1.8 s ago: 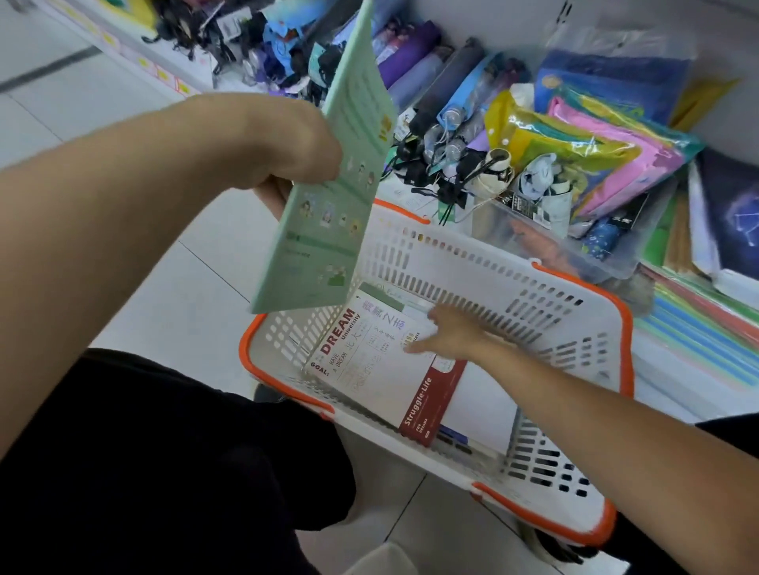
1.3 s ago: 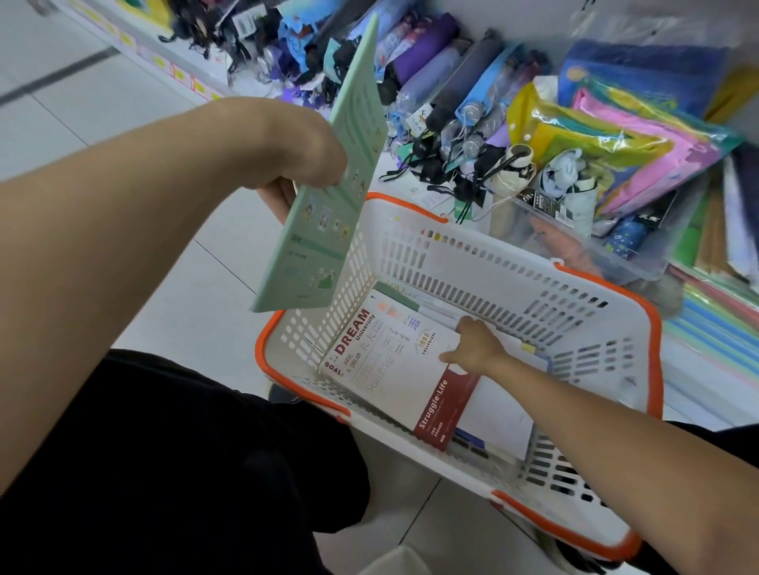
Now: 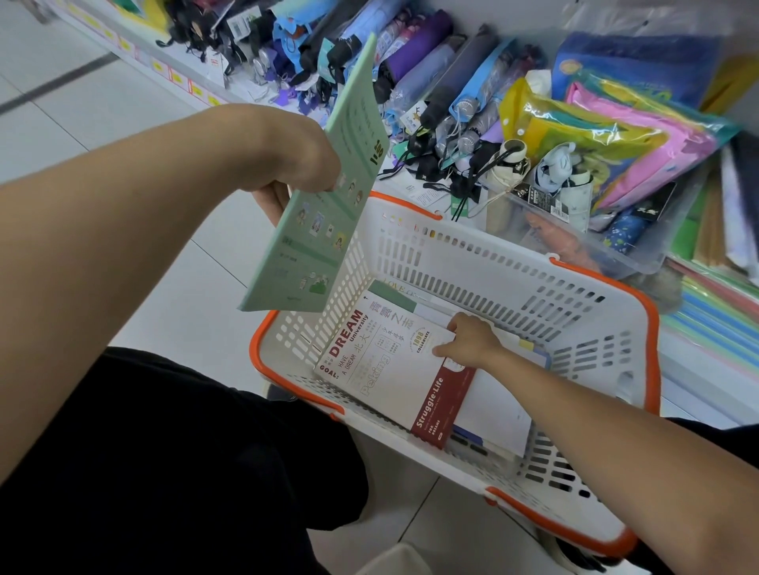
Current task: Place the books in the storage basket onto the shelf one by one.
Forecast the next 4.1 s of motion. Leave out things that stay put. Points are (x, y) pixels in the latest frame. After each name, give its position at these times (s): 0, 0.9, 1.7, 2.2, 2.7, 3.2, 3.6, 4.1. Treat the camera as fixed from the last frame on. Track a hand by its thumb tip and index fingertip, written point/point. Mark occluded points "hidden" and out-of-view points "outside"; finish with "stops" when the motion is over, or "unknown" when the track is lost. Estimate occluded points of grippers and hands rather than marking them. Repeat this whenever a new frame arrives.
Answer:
light green notebook: (328, 202) (328, 207) (301, 137) (595, 146) hidden hidden hidden hidden
red and white DREAM notebook: (397, 365) (399, 368) (515, 61) hidden hidden hidden hidden hidden
left hand: (327, 183)/(326, 192) (329, 184)/(330, 194) (300, 86)/(305, 107) outside outside outside outside outside
right hand: (429, 352)/(448, 329) (426, 349)/(439, 329) (601, 70)/(568, 74) outside unknown

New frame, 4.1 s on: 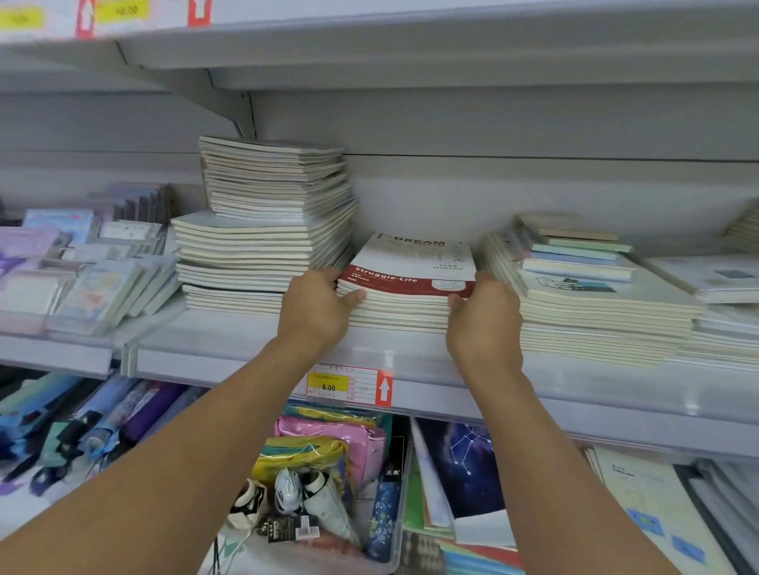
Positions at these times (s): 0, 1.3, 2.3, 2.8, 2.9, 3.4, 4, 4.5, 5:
red and white DREAM notebook: (409, 263) hidden hidden hidden hidden (424, 283) (424, 283) hidden hidden
green and white DREAM notebook: outside outside outside outside outside outside (192, 289) (428, 273) (417, 266)
left hand: (367, 287)/(353, 279) outside outside outside outside outside (98, 266)/(107, 249) (349, 303)/(354, 282) (374, 295)/(368, 276)
right hand: (461, 294)/(466, 292) outside outside outside outside outside (332, 320)/(323, 294) (444, 292)/(450, 278) (439, 295)/(468, 302)

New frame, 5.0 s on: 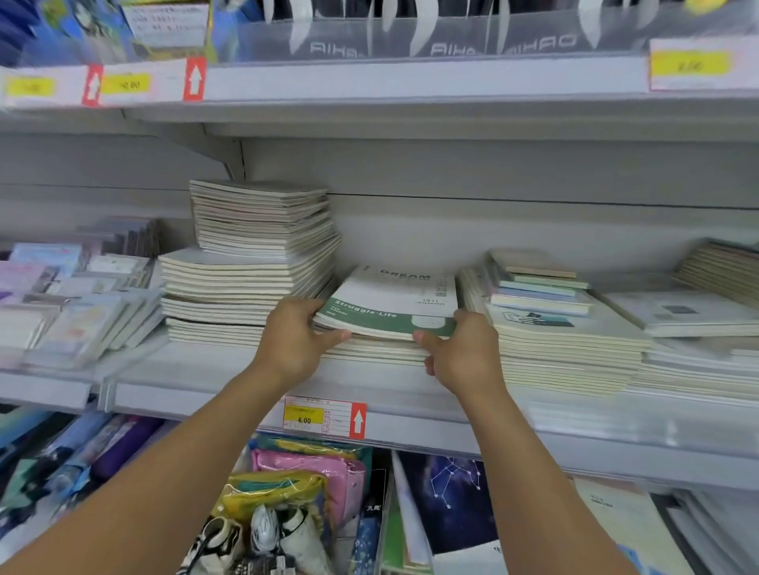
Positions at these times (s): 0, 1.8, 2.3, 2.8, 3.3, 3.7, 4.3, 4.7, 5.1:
green and white DREAM notebook: (389, 302) hidden hidden hidden hidden hidden hidden (331, 376) hidden
blue astronaut notebook: hidden outside outside outside outside outside outside outside (219, 378)
mountain cover notebook: hidden hidden hidden outside outside outside outside outside (249, 495)
left hand: (350, 329)/(346, 310) outside unknown
right hand: (412, 329)/(440, 335) outside outside outside outside outside outside outside (404, 449)/(401, 381)

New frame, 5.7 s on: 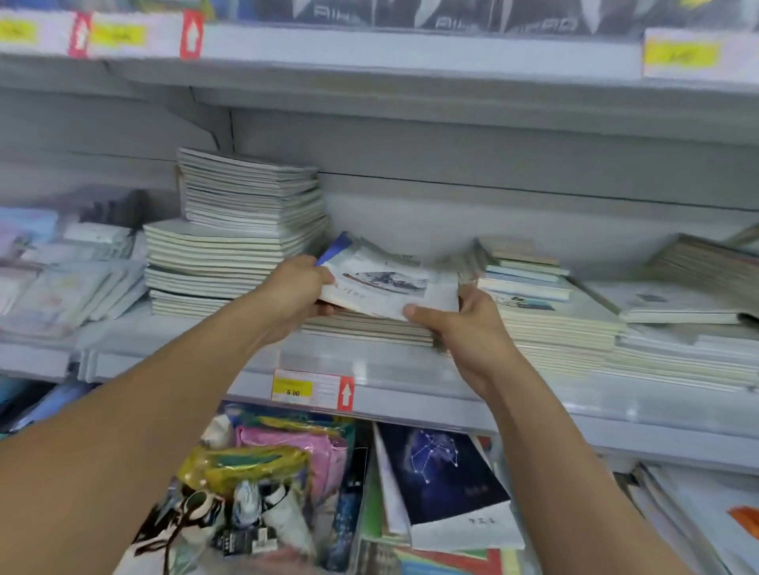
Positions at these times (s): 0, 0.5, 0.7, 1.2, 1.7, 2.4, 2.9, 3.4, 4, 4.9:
mountain cover notebook: (389, 282) (378, 273) (379, 272) (380, 297) stops
mountain cover notebook: outside outside outside outside outside outside outside outside outside (218, 410)
left hand: (332, 280)/(338, 276) (354, 293)/(338, 281) (348, 286)/(337, 275) (215, 503)/(216, 489) outside outside outside outside (61, 560)/(130, 552) (164, 472)/(185, 414)
right hand: (397, 307)/(424, 291) (409, 306)/(418, 303) (416, 307)/(426, 306) (242, 488)/(263, 490) outside outside outside outside outside (329, 467)/(318, 426)

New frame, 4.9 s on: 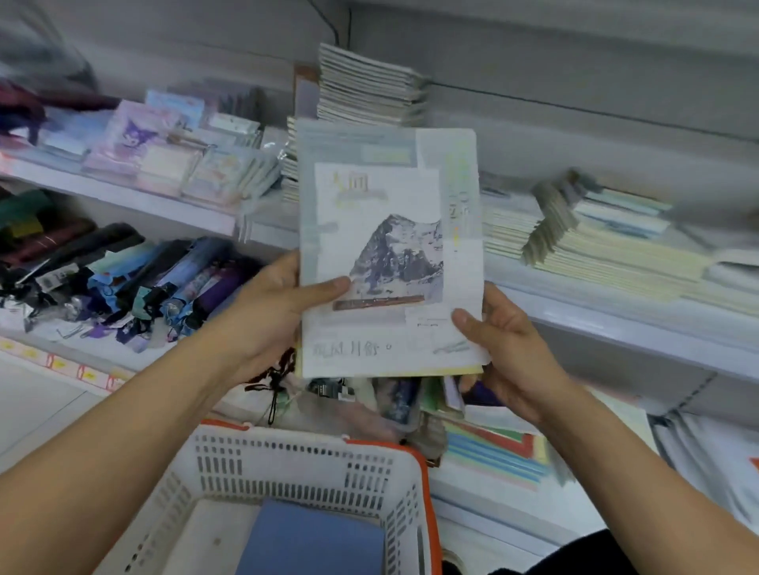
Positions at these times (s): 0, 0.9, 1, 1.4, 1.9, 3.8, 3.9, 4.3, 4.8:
mountain cover notebook: (391, 253) (481, 187) (481, 187) (481, 193) stops
plain blue notebook: (314, 543) hidden hidden hidden (296, 573) hidden (157, 512) (211, 485) (207, 455)
white notebook with small drawing: (211, 539) (211, 539) (211, 539) (211, 539) (211, 539) (243, 533) (252, 515) (218, 453) (294, 394)
left hand: (351, 289)/(353, 259) (454, 188)/(443, 188) (455, 184)/(440, 191) (429, 223)/(419, 194) (272, 495)/(267, 480) unknown
right hand: (453, 314)/(443, 288) (534, 224)/(529, 222) (533, 230)/(525, 227) (506, 203)/(518, 206) outside/(322, 526) (283, 541)/(286, 533) (283, 500)/(296, 512) (245, 507)/(259, 515) (299, 367)/(333, 341)

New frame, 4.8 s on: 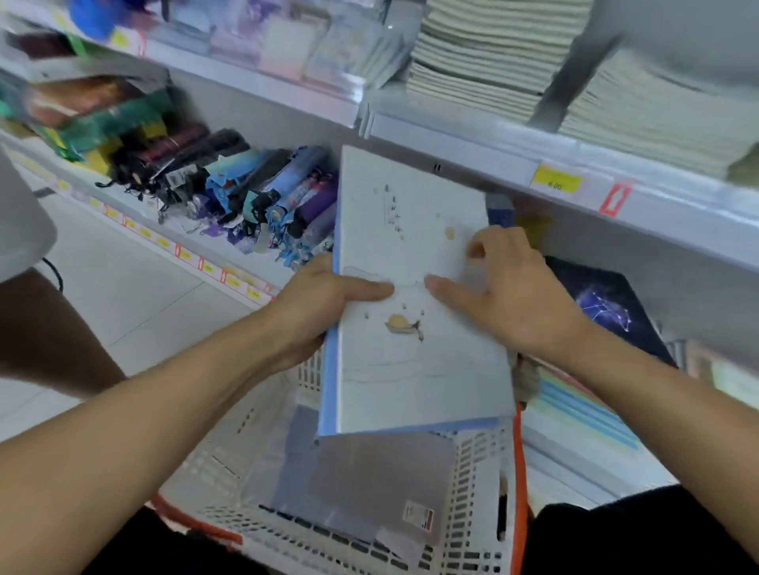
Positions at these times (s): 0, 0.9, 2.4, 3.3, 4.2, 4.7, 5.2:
white notebook with small drawing: (417, 302) outside (716, 85) hidden hidden hidden hidden
pinkish grey notebook: (382, 477) (382, 477) (382, 477) (370, 480) hidden hidden (279, 385)
pale blue illustrated notebook: (299, 468) (299, 468) (299, 468) (299, 468) (299, 468) (328, 475) (372, 415)
left hand: (385, 291)/(394, 270) (658, 43)/(654, 63) (410, 343)/(396, 337) (311, 395)/(301, 376) unknown
right hand: (428, 273)/(461, 254) outside (427, 341)/(440, 354) (391, 502)/(414, 438) (353, 447)/(374, 412) (363, 479)/(384, 437) (423, 355)/(421, 360)

